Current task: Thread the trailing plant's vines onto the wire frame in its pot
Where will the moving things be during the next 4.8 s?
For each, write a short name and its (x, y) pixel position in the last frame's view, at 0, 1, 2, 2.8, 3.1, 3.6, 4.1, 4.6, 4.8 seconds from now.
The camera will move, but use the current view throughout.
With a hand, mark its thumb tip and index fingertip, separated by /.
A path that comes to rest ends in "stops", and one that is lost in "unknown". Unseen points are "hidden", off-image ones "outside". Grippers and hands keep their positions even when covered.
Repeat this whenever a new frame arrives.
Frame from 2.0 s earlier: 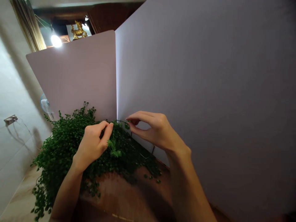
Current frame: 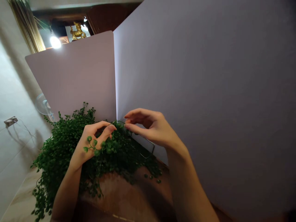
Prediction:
green vine sprig with round leaves: (112, 128) (122, 128) (108, 132) (108, 126) (109, 126) (112, 125) (116, 126) (109, 134) (109, 133)
left hand: (114, 126)/(116, 132) (120, 130)/(123, 136) (107, 119)/(106, 133) (106, 119)/(102, 134) (108, 119)/(104, 135) (112, 124)/(108, 140) (117, 128)/(113, 142) (110, 122)/(109, 137) (109, 121)/(108, 135)
right hand: (125, 127)/(125, 120) (127, 123)/(131, 119) (125, 135)/(126, 130) (130, 124)/(124, 123) (133, 123)/(125, 123) (133, 119)/(130, 117) (132, 117)/(128, 118) (120, 135)/(125, 128) (119, 134)/(123, 131)

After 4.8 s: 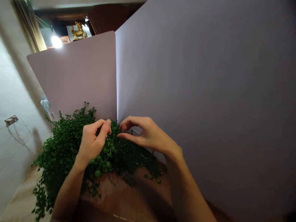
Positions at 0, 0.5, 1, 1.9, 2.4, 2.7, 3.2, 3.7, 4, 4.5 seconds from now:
green vine sprig with round leaves: (111, 134) (112, 127) (121, 132) (110, 149) (104, 134) (103, 133) (102, 128) (120, 134) (112, 158) (106, 135)
left hand: (111, 122)/(109, 136) (112, 124)/(110, 138) (122, 136)/(113, 150) (114, 134)/(106, 152) (105, 118)/(104, 133) (102, 116)/(101, 131) (103, 117)/(102, 130) (121, 133)/(113, 147) (116, 142)/(105, 160) (107, 121)/(107, 136)
right hand: (121, 135)/(125, 132) (132, 122)/(129, 120) (133, 119)/(128, 118) (143, 116)/(138, 118) (121, 127)/(130, 129) (115, 133)/(124, 130) (124, 126)/(124, 121) (133, 117)/(129, 115) (148, 109)/(148, 110) (128, 127)/(133, 139)

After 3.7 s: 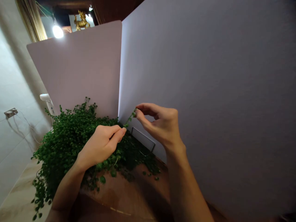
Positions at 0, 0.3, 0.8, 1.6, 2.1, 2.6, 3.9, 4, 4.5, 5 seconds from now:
green vine sprig with round leaves: (123, 129) (114, 153) (109, 129) (114, 118) (121, 122) (108, 130) (112, 132) (108, 132) (115, 124) (120, 117)
left hand: (125, 128)/(115, 142) (119, 137)/(107, 155) (111, 115)/(109, 131) (114, 119)/(111, 136) (122, 126)/(112, 143) (111, 113)/(109, 129) (113, 118)/(112, 137) (108, 115)/(109, 133) (115, 113)/(115, 127) (120, 116)/(120, 131)
right hand: (137, 112)/(133, 111) (153, 105)/(152, 106) (132, 122)/(136, 135) (128, 110)/(130, 105) (137, 106)/(135, 106) (132, 111)/(138, 125) (143, 104)/(143, 102) (143, 106)/(144, 105) (126, 122)/(126, 135) (123, 113)/(118, 111)

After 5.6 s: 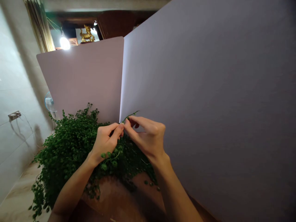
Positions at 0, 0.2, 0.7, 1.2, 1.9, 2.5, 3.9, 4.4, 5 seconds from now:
green vine sprig with round leaves: (123, 123) (121, 123) (99, 120) (96, 116) (118, 122) (114, 118) (106, 115) (117, 119) (111, 118)
left hand: (123, 125)/(121, 139) (122, 124)/(120, 137) (101, 112)/(106, 123) (94, 108)/(100, 116) (118, 128)/(116, 123) (112, 119)/(110, 121) (104, 119)/(105, 125) (117, 122)/(116, 129) (112, 119)/(111, 125)
right hand: (129, 121)/(126, 123) (125, 121)/(122, 124) (135, 123)/(144, 133) (124, 131)/(123, 122) (140, 119)/(142, 116) (142, 122)/(135, 120) (136, 122)/(138, 125) (128, 127)/(122, 126) (128, 145)/(127, 138)

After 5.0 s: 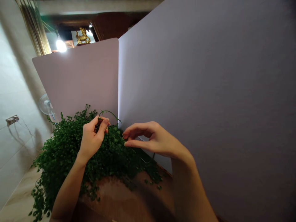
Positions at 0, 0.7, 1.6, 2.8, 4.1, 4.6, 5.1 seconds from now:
green vine sprig with round leaves: (108, 118) (105, 116) (108, 119) (92, 118) (113, 123) (106, 118) (109, 119)
left hand: (108, 120)/(108, 126) (105, 117)/(106, 123) (104, 117)/(103, 121) (95, 121)/(95, 125) (114, 124)/(110, 130) (107, 122)/(105, 129) (110, 121)/(107, 126)
right hand: (125, 145)/(124, 139) (124, 140)/(126, 136) (126, 128)/(130, 125) (131, 125)/(131, 127) (128, 128)/(125, 129) (132, 126)/(137, 130) (123, 135)/(120, 133)

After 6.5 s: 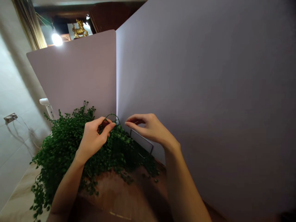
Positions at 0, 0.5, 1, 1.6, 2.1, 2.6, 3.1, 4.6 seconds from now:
green vine sprig with round leaves: (114, 120) (114, 120) (115, 121) (118, 122) (116, 120) (116, 121) (119, 124) (116, 122)
left hand: (115, 125)/(114, 128) (115, 125)/(113, 129) (116, 125)/(114, 129) (119, 128)/(116, 130) (116, 126)/(114, 130) (116, 125)/(114, 130) (119, 129)/(118, 134) (117, 128)/(115, 132)
right hand: (126, 124)/(125, 126) (121, 135)/(118, 132) (123, 134)/(119, 134) (123, 128)/(122, 129) (120, 123)/(120, 124) (133, 122)/(135, 123) (122, 140)/(122, 142) (126, 139)/(126, 137)

